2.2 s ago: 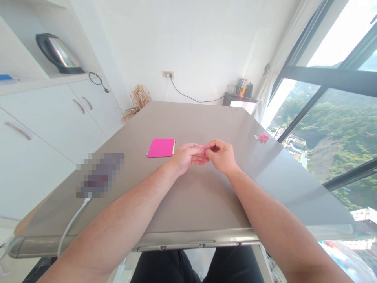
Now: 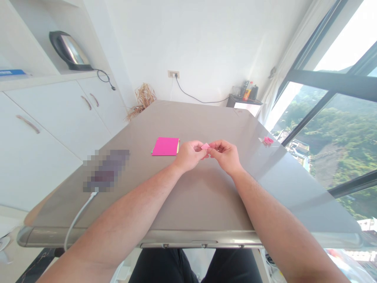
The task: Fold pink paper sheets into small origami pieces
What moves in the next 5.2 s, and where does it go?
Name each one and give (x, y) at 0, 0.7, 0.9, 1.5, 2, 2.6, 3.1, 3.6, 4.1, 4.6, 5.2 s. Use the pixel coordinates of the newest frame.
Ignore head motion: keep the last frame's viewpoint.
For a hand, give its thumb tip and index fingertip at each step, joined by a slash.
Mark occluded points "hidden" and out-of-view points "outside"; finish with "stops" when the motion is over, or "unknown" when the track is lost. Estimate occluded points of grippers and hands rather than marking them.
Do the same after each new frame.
left hand: (212, 149)/(209, 151) (212, 147)/(211, 153) (212, 147)/(212, 153) (206, 149)/(208, 156) (204, 149)/(205, 158) (210, 150)/(211, 158) (208, 147)/(206, 146) (207, 151)/(206, 154) (208, 150)/(209, 155) (205, 151)/(206, 157) (205, 150)/(206, 156)
right hand: (208, 150)/(210, 149) (210, 151)/(211, 150) (209, 149)/(211, 149) (208, 150)/(210, 150) (208, 150)/(211, 151) (207, 149)/(212, 151) (208, 150)/(209, 149) (209, 152)/(210, 155) (211, 149)/(210, 156) (210, 150)/(207, 156) (210, 149)/(207, 156)

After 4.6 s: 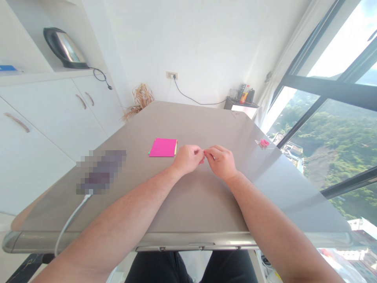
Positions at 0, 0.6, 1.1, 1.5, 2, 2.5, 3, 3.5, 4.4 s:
left hand: (203, 153)/(204, 159) (203, 151)/(204, 157) (203, 150)/(204, 156) (204, 148)/(205, 152) (204, 150)/(205, 155) (206, 146)/(205, 152) (206, 151)/(206, 154) (208, 150)/(209, 153) (210, 151)/(208, 154)
right hand: (208, 152)/(205, 157) (207, 150)/(205, 158) (207, 151)/(205, 159) (208, 151)/(204, 150) (208, 150)/(205, 153) (208, 150)/(204, 151) (210, 151)/(205, 155) stops

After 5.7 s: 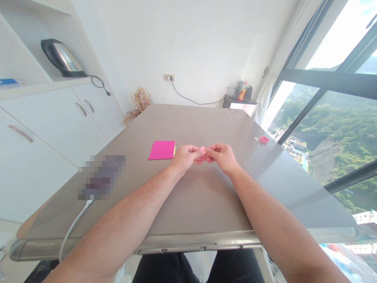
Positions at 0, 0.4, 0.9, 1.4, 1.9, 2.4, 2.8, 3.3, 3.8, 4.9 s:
left hand: (208, 149)/(205, 154) (204, 149)/(203, 147) (204, 151)/(201, 155) (202, 154)/(202, 155) (202, 151)/(200, 152) (199, 145)/(195, 146) (196, 141)/(192, 143) (198, 146)/(198, 148) (160, 143)/(145, 138) (204, 149)/(203, 151)

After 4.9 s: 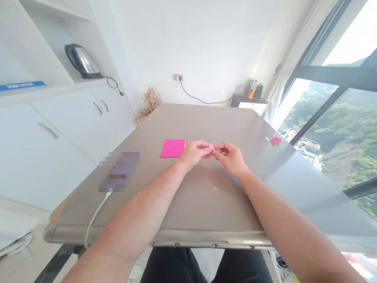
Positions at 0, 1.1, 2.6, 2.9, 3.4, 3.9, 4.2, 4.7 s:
left hand: (215, 148)/(213, 149) (212, 142)/(209, 144) (215, 150)/(215, 147) (211, 147)/(210, 144) (210, 145)/(210, 145) stops

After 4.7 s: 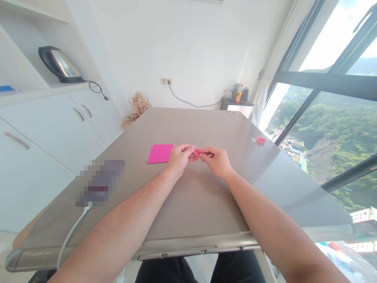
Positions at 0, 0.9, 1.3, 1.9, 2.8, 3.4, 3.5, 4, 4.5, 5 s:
small folded pink origami piece: (197, 153) (197, 152) (197, 152) (197, 152) (196, 148) (205, 143) (216, 138) (258, 139) stops
left hand: (196, 147)/(196, 148) (195, 146)/(196, 148) (194, 147)/(195, 148) (195, 147)/(196, 148) (196, 148)/(197, 148) (199, 151)/(197, 146) (202, 155)/(201, 152) (202, 158)/(202, 159) stops
right hand: (199, 155)/(197, 153) (199, 154)/(197, 153) (200, 154)/(199, 153) (200, 154)/(199, 153) (201, 155)/(201, 152) (212, 149)/(208, 152) (220, 143)/(218, 144) (260, 143)/(258, 143) (258, 140)/(255, 143) (257, 140)/(255, 143)

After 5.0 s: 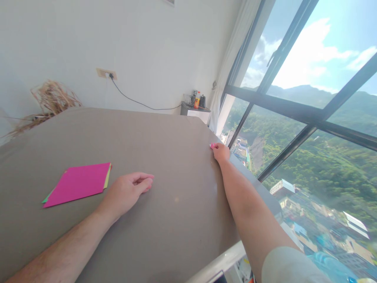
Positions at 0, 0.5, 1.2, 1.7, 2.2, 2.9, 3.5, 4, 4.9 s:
square pink paper sheet: (81, 182) (81, 182) (81, 182) (81, 182) (81, 182) (81, 182) (95, 185) (95, 184) (144, 172)
left hand: (152, 180)/(153, 178) (152, 180)/(153, 178) (152, 180)/(153, 179) (153, 180)/(153, 179) (153, 182)/(154, 179) (133, 179)/(137, 182) (92, 185)/(88, 182) (94, 186)/(87, 183) (133, 173)/(134, 175)
right hand: (215, 148)/(214, 150) (214, 147)/(214, 150) (213, 146)/(214, 149) (213, 145)/(214, 149) (212, 155)/(211, 156) (144, 198)/(148, 203) (104, 197)/(103, 185) (103, 196)/(102, 195) (158, 167)/(166, 169)

